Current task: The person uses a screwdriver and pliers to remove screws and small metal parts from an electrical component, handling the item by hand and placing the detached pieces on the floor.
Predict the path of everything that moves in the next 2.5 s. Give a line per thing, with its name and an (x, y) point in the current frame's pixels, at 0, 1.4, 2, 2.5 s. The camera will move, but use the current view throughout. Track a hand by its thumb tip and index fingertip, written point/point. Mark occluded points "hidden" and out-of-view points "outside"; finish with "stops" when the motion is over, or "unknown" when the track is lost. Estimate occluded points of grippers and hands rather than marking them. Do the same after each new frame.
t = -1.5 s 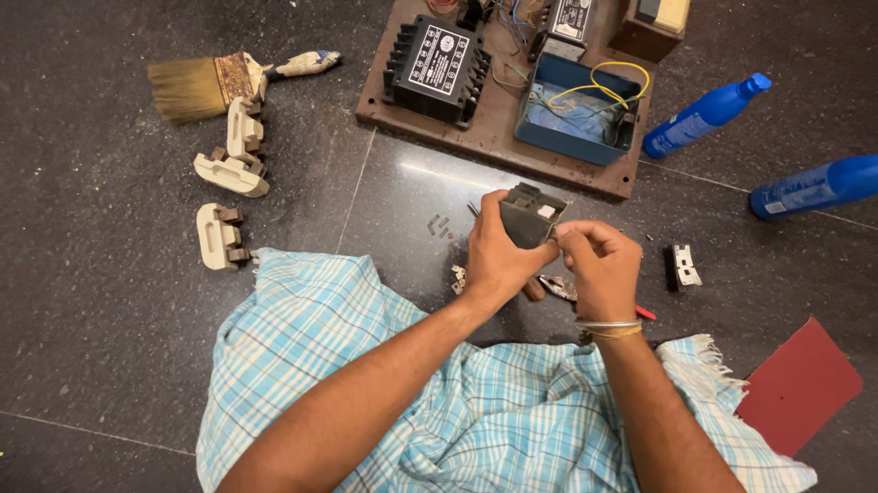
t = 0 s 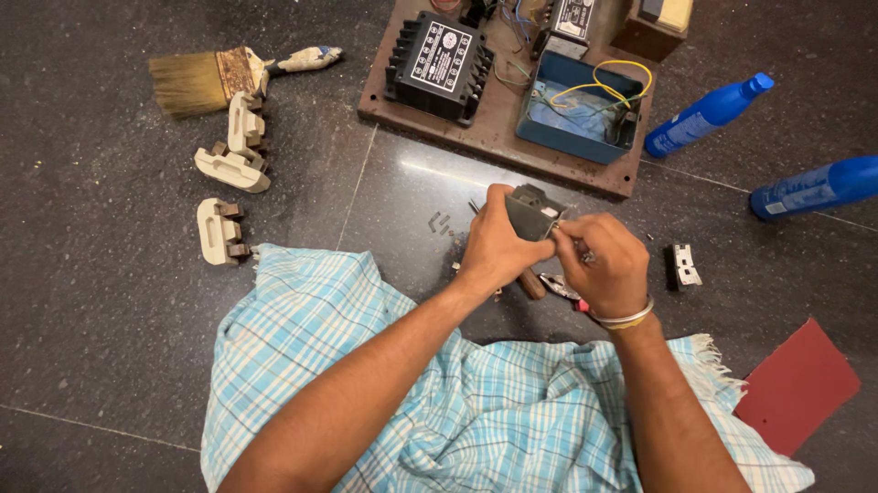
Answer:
left hand: (551, 239)/(512, 187) (544, 248)/(508, 199) (547, 252)/(507, 208) (542, 249)/(503, 195)

